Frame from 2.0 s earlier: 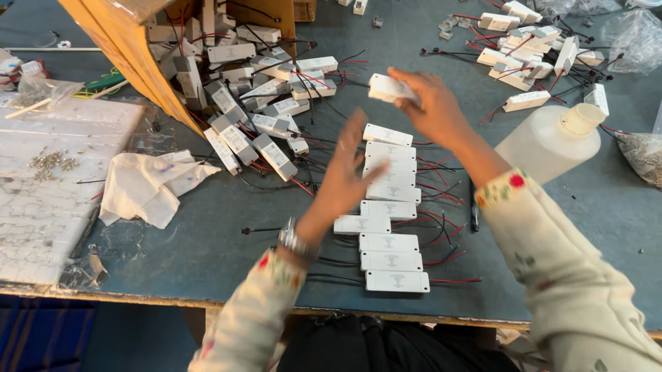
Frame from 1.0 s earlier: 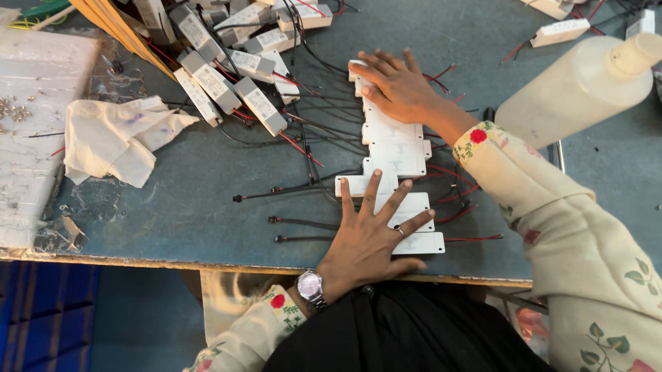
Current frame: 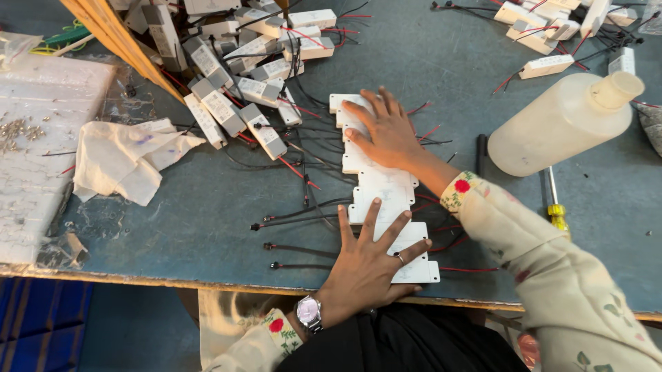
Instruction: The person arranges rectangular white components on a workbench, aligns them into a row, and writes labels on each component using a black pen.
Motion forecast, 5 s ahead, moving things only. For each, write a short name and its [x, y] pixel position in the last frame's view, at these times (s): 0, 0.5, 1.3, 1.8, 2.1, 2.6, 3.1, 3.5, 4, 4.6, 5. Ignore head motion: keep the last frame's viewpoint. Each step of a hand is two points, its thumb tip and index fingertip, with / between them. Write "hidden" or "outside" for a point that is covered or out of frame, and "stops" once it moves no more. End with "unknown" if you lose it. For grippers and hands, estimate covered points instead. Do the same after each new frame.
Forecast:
black pen: [481, 155] [481, 155] [530, 198] [368, 282] [464, 238] [367, 73] [390, 95] [362, 208] [368, 209] stops
white rectangular wired component: [408, 272] [416, 257] [385, 240] [385, 240] [385, 240] [383, 245] [329, 240] [339, 236] [344, 234] stops
white rectangular wired component: [401, 253] [409, 236] [381, 220] [381, 220] [381, 220] [378, 226] [337, 224] [345, 219] [348, 214] stops
white rectangular wired component: [399, 232] [405, 220] [382, 204] [382, 204] [382, 204] [384, 208] [352, 213] [355, 201] [351, 197] stops
white rectangular wired component: [379, 214] [380, 205] [372, 183] [372, 183] [372, 183] [368, 187] [343, 190] [349, 181] stops
white rectangular wired component: [384, 196] [386, 185] [382, 170] [382, 170] [382, 170] [382, 170] [360, 179] [368, 170] stops
white rectangular wired component: [388, 180] [393, 160] stops
white rectangular wired component: [370, 164] [376, 143] stops
white rectangular wired component: [370, 148] [386, 130] stops
white rectangular wired component: [369, 133] [370, 121] [370, 121] [370, 121] [370, 121] [377, 110] [390, 122] stops
white rectangular wired component: [364, 119] [366, 108] [366, 108] [366, 108] [366, 108] [374, 97] [392, 112] stops
white rectangular wired component: [357, 103] [356, 94] [356, 94] [356, 94] [356, 94] [367, 85] [372, 106] stops
left hand: [416, 291]/[426, 242] [426, 274]/[432, 228] [392, 262]/[396, 199] [228, 195]/[267, 227] [340, 253]/[324, 214] [383, 259]/[397, 219] [328, 257]/[331, 197] [322, 247]/[323, 208] [326, 243]/[320, 210] [330, 240]/[328, 206] [330, 241]/[328, 207]
right hand: [349, 137]/[346, 105] [392, 109]/[386, 77] [520, 206]/[531, 209] [384, 332]/[397, 313] [454, 244]/[446, 243] [362, 88]/[367, 77] [412, 78]/[410, 71] [384, 202]/[367, 200] [356, 218]/[355, 217] [343, 228]/[344, 221] [340, 230]/[346, 222]

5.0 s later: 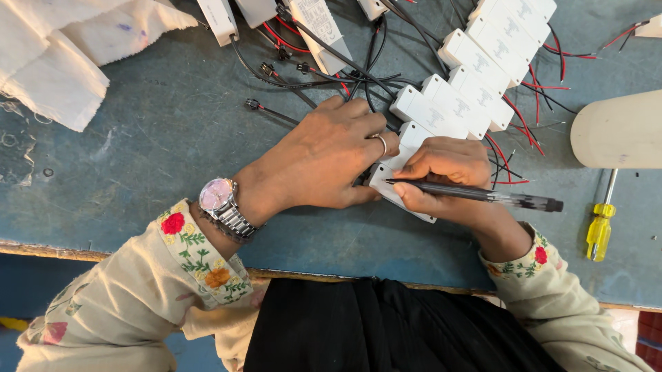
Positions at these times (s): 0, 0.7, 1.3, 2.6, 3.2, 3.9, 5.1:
black pen: [474, 193] [465, 200] [458, 201] [458, 196] [464, 193] [489, 176] [473, 176]
left hand: [376, 195]/[388, 148] [374, 189]/[388, 150] [372, 191]/[387, 150] [373, 193]/[385, 150] [372, 195]/[385, 149] [367, 200]/[384, 148] [374, 204]/[374, 160]
right hand: [394, 186]/[405, 177] [385, 191]/[405, 185] [379, 191]/[399, 185] [381, 185]/[398, 181] [385, 182]/[402, 180] [407, 166]/[419, 165] [397, 170]/[407, 164]

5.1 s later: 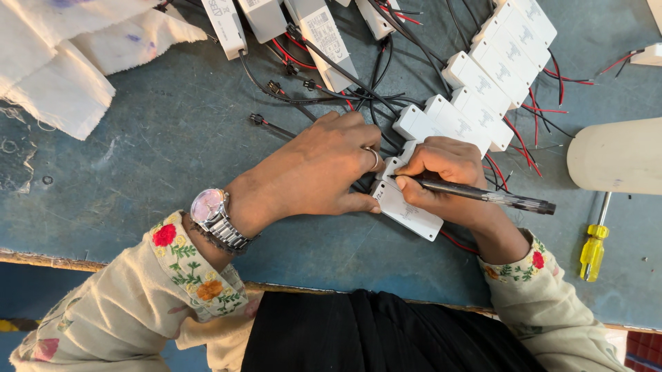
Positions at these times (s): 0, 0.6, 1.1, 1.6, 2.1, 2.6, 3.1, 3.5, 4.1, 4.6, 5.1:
black pen: [474, 193] [475, 191] [481, 189] [480, 190] [484, 184] [505, 158] [498, 177] [503, 164] [494, 170] stops
left hand: [374, 215]/[376, 170] [373, 214]/[378, 170] [373, 214]/[378, 170] [375, 214]/[377, 172] [373, 211]/[378, 170] [374, 155]/[400, 113] [378, 168]/[398, 146] [384, 174]/[401, 139] [391, 182]/[398, 139] [377, 218]/[398, 141] [378, 216]/[397, 141]
right hand: [398, 181]/[409, 175] [399, 181]/[413, 177] [401, 178]/[413, 175] [405, 172]/[418, 171] [406, 171]/[419, 170] [432, 140]/[441, 142] [424, 161]/[436, 158] [427, 149]/[437, 148] [419, 154]/[431, 151] stops

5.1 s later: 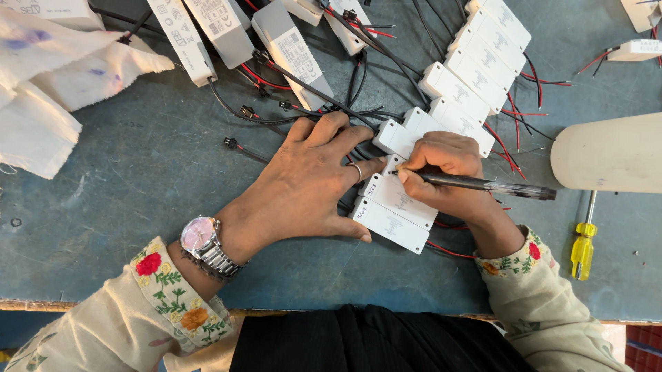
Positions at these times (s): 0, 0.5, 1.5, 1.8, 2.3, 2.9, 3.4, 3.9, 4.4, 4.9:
black pen: [475, 184] [476, 183] [479, 182] [521, 158] [476, 155] [474, 154] [479, 152] [478, 153] [482, 151] [559, 139]
left hand: [366, 243]/[379, 165] [366, 243]/[378, 165] [365, 243]/[378, 165] [381, 231]/[374, 134] [387, 219]/[373, 131] [388, 225]/[373, 133] [387, 224]/[374, 132] [388, 223]/[375, 133] [386, 222]/[374, 132] [396, 207]/[389, 113]
right hand: [404, 173]/[415, 171] [404, 171]/[417, 169] [408, 166]/[422, 167] [431, 146]/[441, 150] [405, 147]/[414, 142] [402, 146]/[411, 143] [404, 144]/[414, 143] [405, 141]/[417, 141] [409, 136]/[418, 139] [469, 114]/[473, 120]

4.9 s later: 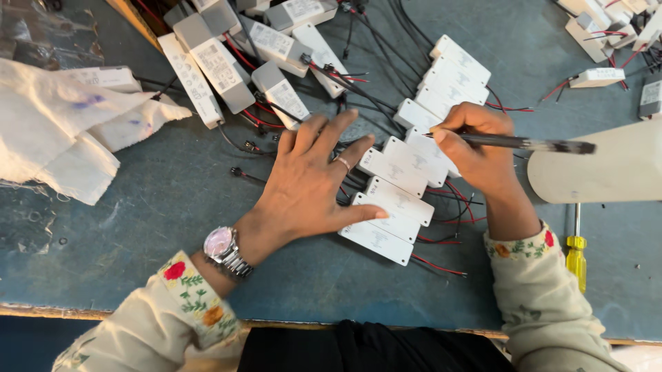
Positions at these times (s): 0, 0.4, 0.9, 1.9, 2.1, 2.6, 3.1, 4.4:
black pen: [511, 143] [469, 131] [466, 133] [461, 135] [462, 135] [463, 133] [465, 132] [497, 119]
left hand: [382, 216]/[365, 138] [392, 185]/[380, 121] [392, 185]/[379, 118] [393, 187]/[377, 120] [393, 187]/[377, 121] [393, 187]/[377, 121] [392, 186]/[376, 121] [402, 173]/[393, 113]
right hand: [433, 132]/[439, 137] [408, 132]/[415, 133] [404, 133]/[412, 130] [398, 138]/[409, 135] [400, 138]/[411, 135] [403, 135]/[412, 133] [404, 130]/[414, 128] [428, 120]/[436, 122]

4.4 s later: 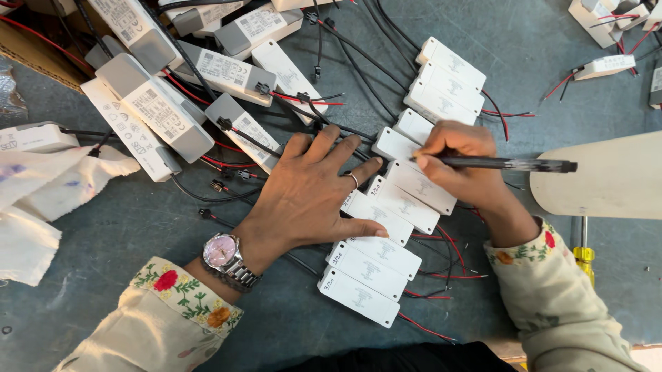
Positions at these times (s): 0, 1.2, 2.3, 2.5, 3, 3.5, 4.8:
black pen: [494, 164] [477, 182] [478, 183] [477, 184] [480, 180] [479, 181] [484, 138]
left hand: [383, 236]/[372, 160] [384, 236]/[375, 162] [384, 239]/[374, 164] [384, 238]/[374, 164] [384, 238]/[374, 164] [383, 237]/[375, 162] [382, 257]/[367, 174]
right hand: [414, 164]/[424, 164] [407, 176]/[419, 173] [408, 176]/[422, 176] [407, 174]/[419, 172] [408, 173]/[420, 171] [410, 169]/[424, 169] [418, 130]/[423, 133]

